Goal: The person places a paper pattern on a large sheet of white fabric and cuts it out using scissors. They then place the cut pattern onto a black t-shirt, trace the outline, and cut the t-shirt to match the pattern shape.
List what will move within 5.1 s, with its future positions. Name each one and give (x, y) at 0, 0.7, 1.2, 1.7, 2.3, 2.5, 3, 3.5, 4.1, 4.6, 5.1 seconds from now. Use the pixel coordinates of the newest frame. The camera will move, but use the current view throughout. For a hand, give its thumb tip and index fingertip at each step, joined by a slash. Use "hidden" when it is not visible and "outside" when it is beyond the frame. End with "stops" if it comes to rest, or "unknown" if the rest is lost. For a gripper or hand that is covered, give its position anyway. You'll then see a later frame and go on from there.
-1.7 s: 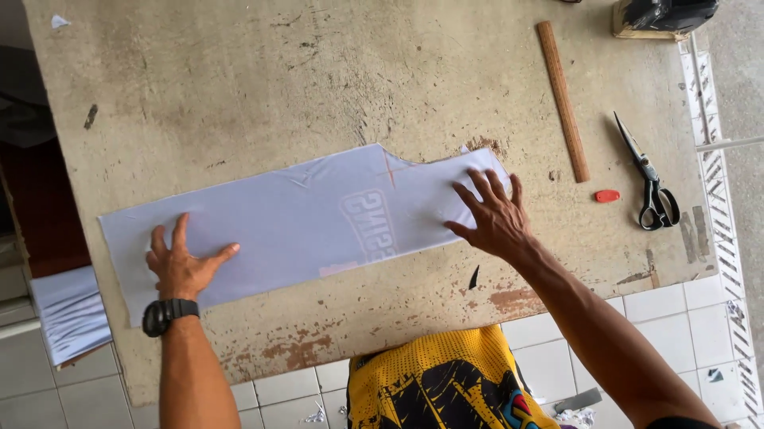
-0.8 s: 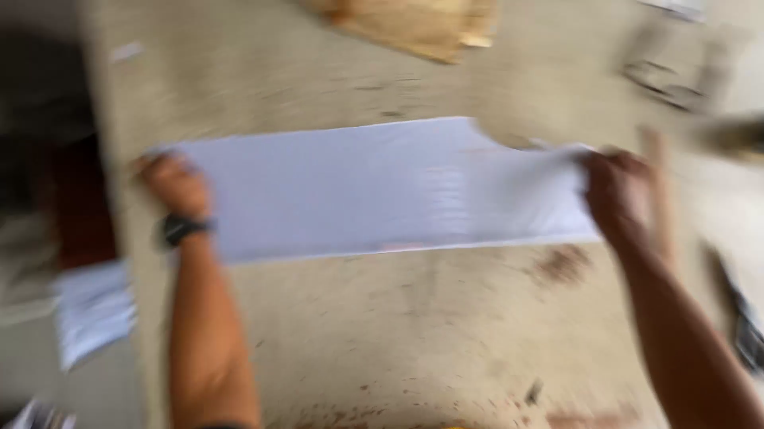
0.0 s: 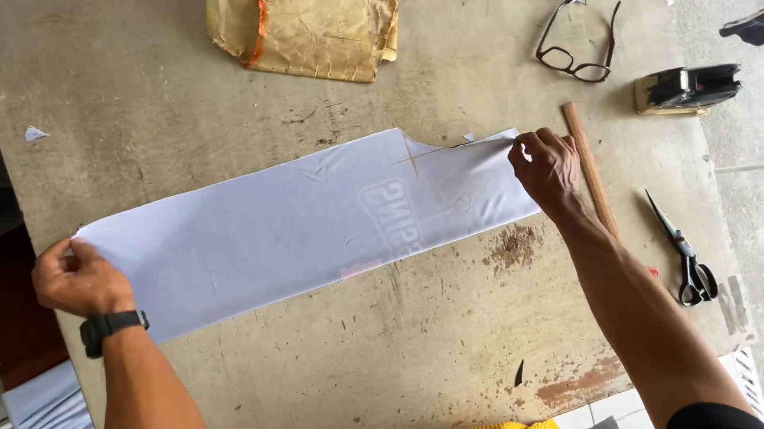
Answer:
black printed jersey front panel with white reverse: (310, 224) (351, 303) (340, 306) stops
wooden ruler: (591, 170) (591, 170) (591, 170) (591, 170) (581, 178) (581, 198) (539, 291) (528, 276) stops
red tailor's chalk: (653, 272) (653, 272) (653, 272) (653, 272) (653, 272) (653, 272) (653, 272) (653, 272) (642, 274) (615, 241) (522, 205)
left hand: (73, 245)/(71, 242) outside outside outside (427, 414)/(401, 407) (507, 363)/(480, 346) (521, 256)/(503, 222) (511, 232)/(504, 203) (522, 237)/(514, 206) (524, 234)/(515, 210) (517, 228)/(514, 216)
right hand: (519, 142)/(520, 146) (563, 302)/(555, 292) (530, 329)/(538, 293) (590, 298)/(603, 275) (605, 240)/(607, 228) (615, 278)/(612, 264) (572, 368)/(575, 344) (557, 347)/(563, 325) (645, 289)/(635, 272) (611, 243)/(605, 237) (536, 198)/(524, 198)

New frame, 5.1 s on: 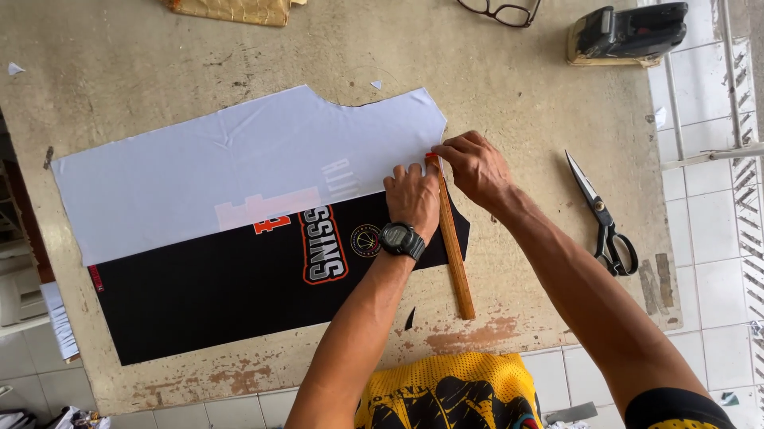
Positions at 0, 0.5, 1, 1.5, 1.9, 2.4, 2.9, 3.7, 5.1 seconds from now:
wooden ruler: (450, 236) (449, 235) (448, 236) (447, 191) (446, 96) (448, 84) (454, 76) (456, 78) (449, 79)
red tailor's chalk: (431, 157) (507, 139) hidden hidden hidden hidden hidden hidden hidden
left hand: (432, 182)/(433, 171) (426, 183)/(428, 167) (436, 175)/(433, 158) (367, 147)/(357, 147) (357, 124)/(351, 121) (367, 124)/(359, 117) (378, 123)/(367, 113) (379, 126)/(368, 114) (370, 124)/(358, 111)
right hand: (447, 151)/(435, 151) (507, 151)/(493, 148) (462, 307)/(480, 315) (531, 228)/(534, 236) (539, 85)/(542, 83) (535, 73)/(541, 64) (539, 65)/(541, 57) (540, 65)/(545, 58) (537, 67)/(548, 57)

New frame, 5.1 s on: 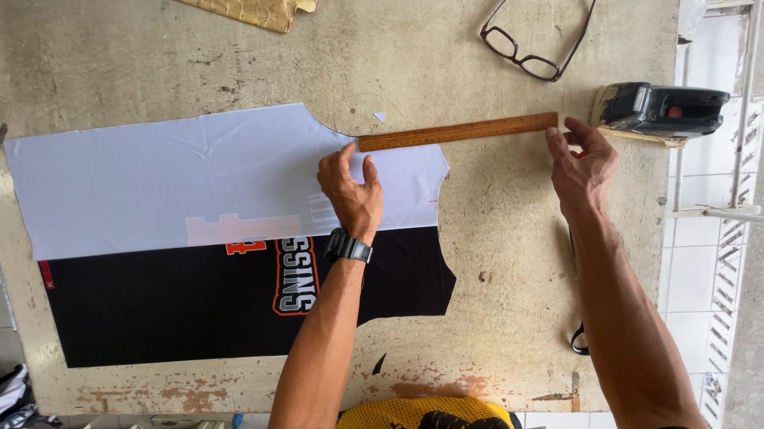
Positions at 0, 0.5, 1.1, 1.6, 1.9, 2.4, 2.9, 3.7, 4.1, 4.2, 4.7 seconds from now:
wooden ruler: (458, 132) (453, 131) (449, 130) (442, 131) (448, 132) (464, 133) (376, 167) stops
red tailor's chalk: hidden (441, 142) (359, 129) (348, 44) (545, 121) hidden hidden (432, 181) (361, 133) (359, 140) (426, 191)
left hand: (366, 159)/(355, 144) (403, 168)/(377, 146) (401, 170)/(375, 149) (402, 171)/(371, 143) (397, 167)/(377, 148) (377, 153)/(360, 135) (314, 141)/(295, 119) (407, 191)/(349, 148) stops
right hand: (554, 128)/(568, 119) (418, 120)/(425, 104) (352, 135)/(351, 112) (347, 42)/(339, 36) (540, 94)/(538, 93) (566, 120)/(570, 122) (446, 230)/(456, 235) (433, 190)/(428, 171) (370, 143)/(362, 128) (365, 148)/(359, 133) (432, 203)/(428, 199)

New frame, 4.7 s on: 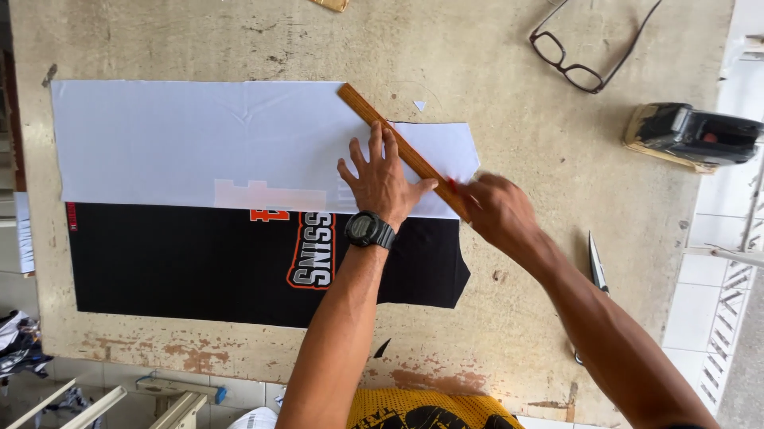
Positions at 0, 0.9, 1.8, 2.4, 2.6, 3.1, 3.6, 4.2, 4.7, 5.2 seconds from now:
wooden ruler: (407, 153) (409, 140) (507, 86) stops
red tailor's chalk: (455, 185) (531, 197) stops
black-handled tailor's scissors: (600, 284) (600, 284) (595, 279) (563, 285) (532, 265) (516, 248) (500, 226) (492, 222) (495, 224) (490, 218)
left hand: (433, 184)/(388, 135) (429, 225)/(418, 211) (438, 240)/(434, 231) (442, 219)/(444, 218) (444, 221)/(446, 215) (438, 211)/(437, 207) (445, 216)/(443, 210) (443, 216)/(450, 200) stops
right hand: (460, 197)/(456, 192) (460, 208)/(464, 200) (586, 355)/(607, 328) (579, 352)/(584, 324) (550, 323)/(561, 300) (540, 284)/(539, 274) (521, 263)/(524, 249) (502, 262)/(512, 241) (509, 263)/(522, 248) (499, 255)/(513, 242)

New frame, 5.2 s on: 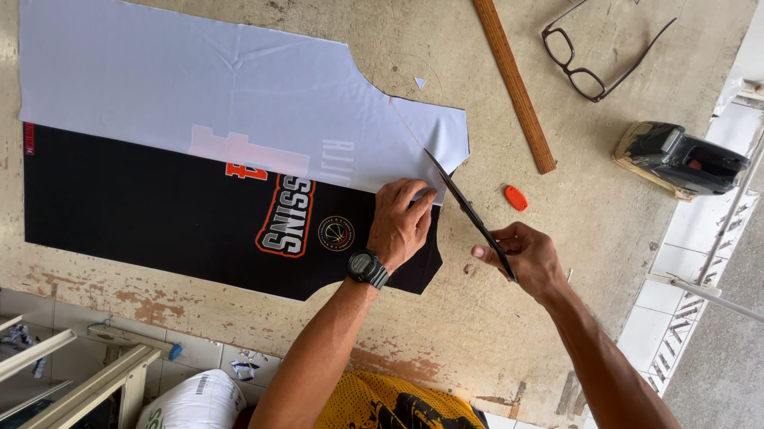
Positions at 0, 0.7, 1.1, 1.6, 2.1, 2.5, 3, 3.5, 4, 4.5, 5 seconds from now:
black-handled tailor's scissors: (473, 214) (461, 202) (456, 193) (447, 180) (435, 160) (430, 152) (470, 114) (560, 299) (554, 303) (549, 311) (549, 311)
small white fabric offcut: hidden hidden hidden hidden hidden hidden (434, 132) (443, 138) (345, 92) (282, 116) (282, 116)
left hand: (425, 204)/(435, 193) (425, 204)/(435, 192) (425, 204)/(435, 192) (425, 204)/(436, 193) (425, 204)/(436, 193) (425, 202)/(435, 192) (425, 204)/(435, 192) (418, 123)/(416, 116) (325, 105)/(324, 102) (83, 142)/(90, 145) (46, 115)/(49, 117)
right hand: (474, 251)/(491, 241) (465, 238)/(483, 229) (458, 229)/(477, 220) (448, 217)/(468, 208) (437, 201)/(459, 193) (429, 189)/(454, 182) (448, 167)/(480, 157) (535, 338)/(559, 326) (537, 351)/(557, 327) (433, 253)/(447, 255) (423, 189)/(428, 202)

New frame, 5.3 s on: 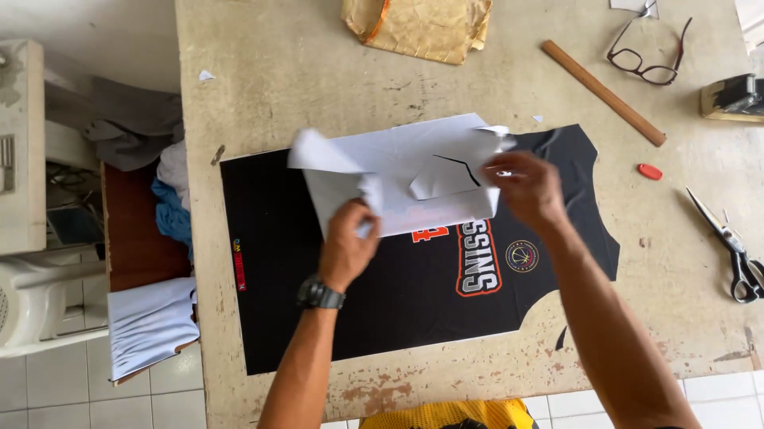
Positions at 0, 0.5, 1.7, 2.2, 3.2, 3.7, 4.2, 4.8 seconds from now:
black printed jersey front panel with white reverse: (424, 245) (424, 245) (414, 241) (436, 257) (422, 308) (424, 268) (409, 264) (407, 260)
folded white jersey back panel: (400, 179) (424, 180) (340, 91) stops
small white fabric offcut: (444, 179) (402, 167) hidden hidden hidden hidden hidden hidden
left hand: (376, 217)/(370, 214) (365, 203)/(361, 198) (330, 327)/(299, 307) outside/(258, 384) (216, 394)/(215, 403) (242, 277)/(240, 279) (222, 265)/(223, 267) (225, 262)/(213, 258)
right hand: (485, 171)/(494, 156) (475, 189)/(484, 185) (589, 290)/(606, 266) (517, 411)/(529, 352) (554, 335)/(560, 326) (508, 219)/(506, 207) (491, 193)/(492, 181) (495, 184)/(497, 174)

